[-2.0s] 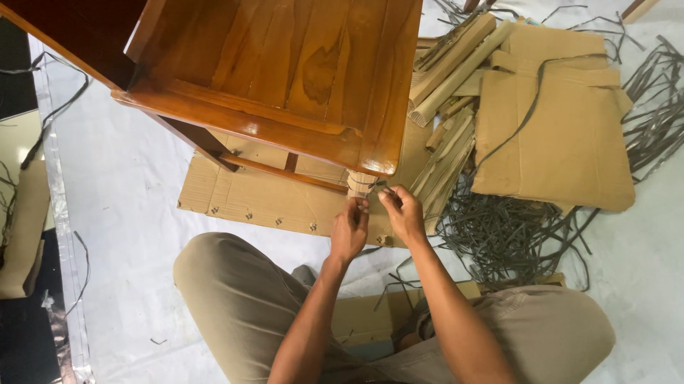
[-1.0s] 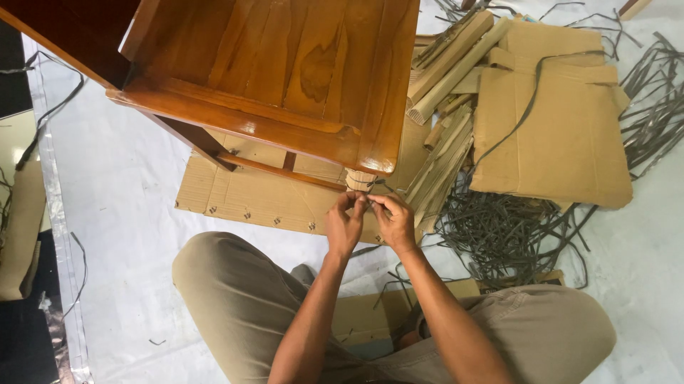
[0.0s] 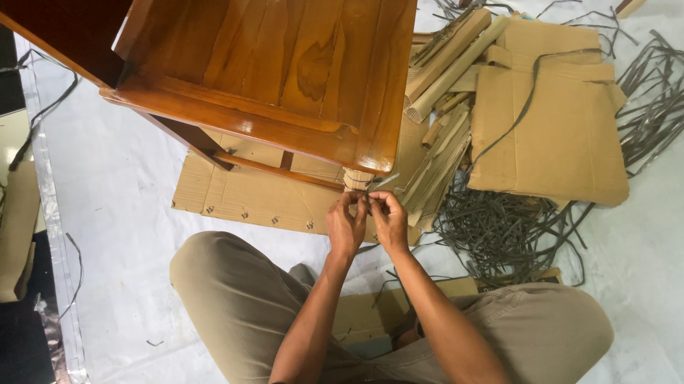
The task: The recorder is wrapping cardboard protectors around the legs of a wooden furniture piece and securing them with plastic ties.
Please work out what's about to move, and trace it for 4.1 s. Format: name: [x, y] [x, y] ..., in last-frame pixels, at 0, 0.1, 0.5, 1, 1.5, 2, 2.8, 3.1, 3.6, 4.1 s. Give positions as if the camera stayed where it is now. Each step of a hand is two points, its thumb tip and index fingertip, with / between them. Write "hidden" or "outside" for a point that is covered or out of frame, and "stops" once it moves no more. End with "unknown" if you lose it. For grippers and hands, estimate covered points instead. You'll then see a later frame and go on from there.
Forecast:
left hand: [363, 200]/[362, 199] [364, 199]/[363, 200] [362, 200]/[362, 200] [364, 198]/[361, 194] [358, 193]/[358, 191] [363, 192]/[360, 191] [381, 208]/[381, 202] [408, 230]/[407, 230] [403, 262]/[403, 260] [400, 261]/[400, 260]
right hand: [370, 202]/[368, 197] [370, 203]/[367, 197] [368, 201]/[363, 194] [367, 204]/[364, 196] [374, 199]/[376, 197] [367, 201]/[367, 199] [371, 211]/[373, 205] [402, 225]/[401, 221] [461, 235]/[464, 233] [441, 223]/[449, 210]

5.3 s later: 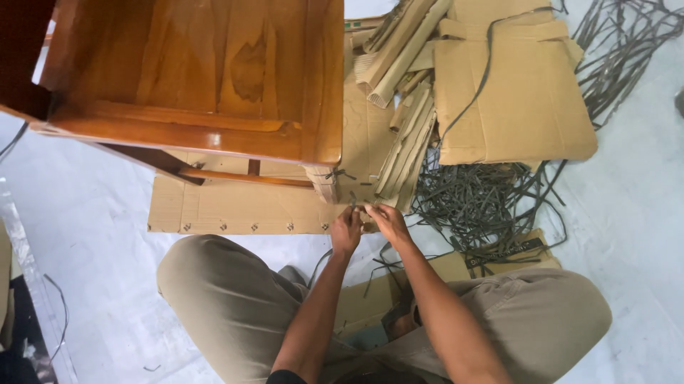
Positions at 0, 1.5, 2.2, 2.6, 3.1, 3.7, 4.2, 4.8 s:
dark plastic tie strip: [359, 208] [328, 179] [332, 201] [334, 198] [336, 201] [334, 203] [331, 202] [330, 199]
left hand: [358, 210]/[359, 215] [313, 179]/[311, 180] [326, 200]/[327, 203] [331, 201]/[331, 202] [335, 201]/[331, 202] [337, 200]/[333, 202] [334, 208]/[332, 201] [325, 200]/[328, 205]
right hand: [366, 207]/[366, 211] [348, 173]/[350, 174] [345, 198]/[347, 195] [340, 201]/[343, 198] [339, 206]/[340, 202] [335, 210]/[336, 206] [339, 208]/[330, 201] [335, 204]/[332, 203]

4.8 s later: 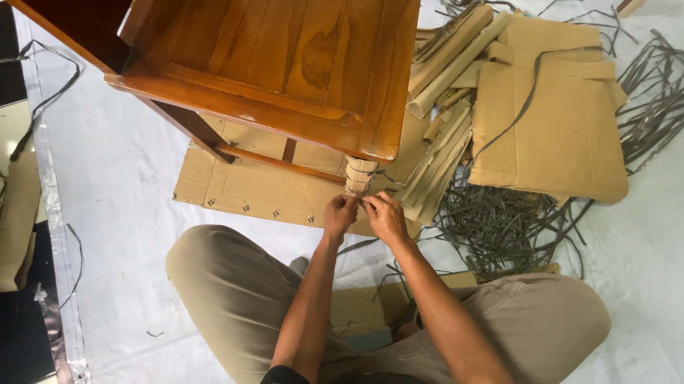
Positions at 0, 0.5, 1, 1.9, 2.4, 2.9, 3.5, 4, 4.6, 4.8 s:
right hand: [365, 203]/[362, 201] [364, 202]/[367, 197] [366, 204]/[363, 200] [373, 202]/[369, 199] [380, 191]/[379, 189] [378, 195]/[376, 190] [369, 200]/[361, 194] [365, 200]/[361, 195] stops

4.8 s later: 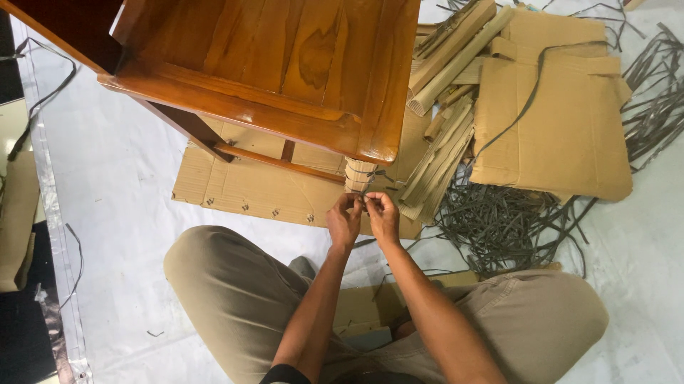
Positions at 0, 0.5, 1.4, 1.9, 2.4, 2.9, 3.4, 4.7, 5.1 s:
left hand: [359, 200]/[361, 199] [359, 201]/[360, 202] [357, 200]/[356, 202] [356, 194]/[357, 195] [360, 195]/[359, 196] [360, 193]/[361, 192] [371, 195]/[369, 192] [393, 246]/[393, 245] [391, 247]/[391, 246]
right hand: [365, 199]/[366, 196] [366, 204]/[362, 198] [363, 201]/[359, 195] [363, 202]/[361, 196] [363, 201]/[362, 197] [364, 201]/[365, 202] [374, 204]/[375, 203] [429, 230]/[430, 218] [423, 231]/[426, 224]

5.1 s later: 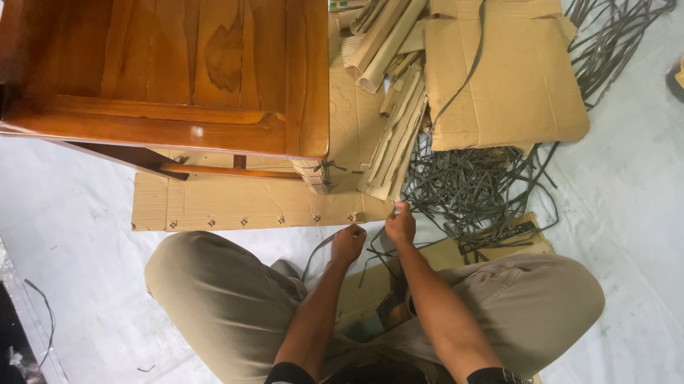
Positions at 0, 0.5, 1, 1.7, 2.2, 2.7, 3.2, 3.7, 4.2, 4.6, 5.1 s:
dark plastic tie strip: [397, 210] [390, 211] [358, 219] [353, 221] [364, 219] [367, 212] [353, 189] [328, 168] [311, 188] stops
left hand: [363, 235]/[364, 234] [362, 236]/[362, 235] [354, 220]/[354, 221] [349, 222]/[347, 226] [363, 240]/[362, 237] [360, 246]/[362, 241] [317, 209]/[313, 204] [304, 185]/[288, 170] [305, 184]/[304, 181] stops
right hand: [394, 213]/[396, 205] [387, 216]/[389, 207] [360, 223]/[356, 218] [356, 227]/[354, 228] [364, 211]/[364, 208] [363, 199]/[364, 198] [351, 190]/[354, 184] [337, 167]/[337, 166] [338, 177]/[342, 167] [325, 176]/[327, 169] [331, 178]/[334, 176]

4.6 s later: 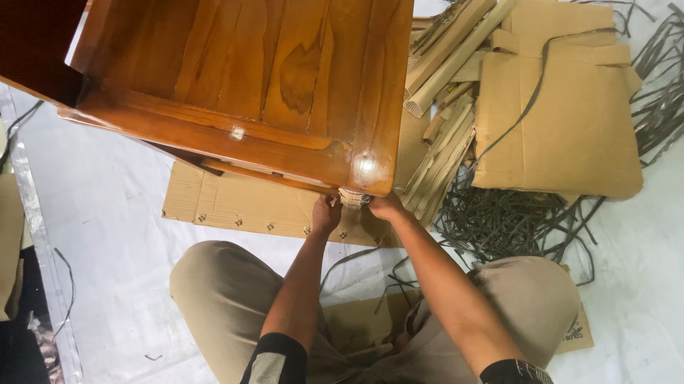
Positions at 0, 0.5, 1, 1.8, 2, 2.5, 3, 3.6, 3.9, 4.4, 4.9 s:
dark plastic tie strip: [342, 203] [344, 204] [341, 199] [354, 219] [353, 220] [353, 222] [354, 220] stops
left hand: [340, 201]/[339, 198] [342, 198]/[341, 198] [336, 207]/[335, 206] [355, 222]/[354, 224] [355, 223]/[353, 226] [359, 227]/[356, 230] [360, 229]/[359, 231] [356, 229]/[355, 227] [354, 222]/[351, 226] [342, 214]/[353, 218] [358, 219]/[355, 217]
right hand: [365, 197]/[367, 189] [371, 199]/[372, 197] [380, 199]/[377, 198] [361, 232]/[362, 228] [359, 236]/[358, 232] [360, 245]/[359, 241] [355, 225]/[355, 221] [360, 227]/[352, 219] [364, 227]/[357, 222] [363, 226]/[360, 223] [362, 222]/[360, 219]

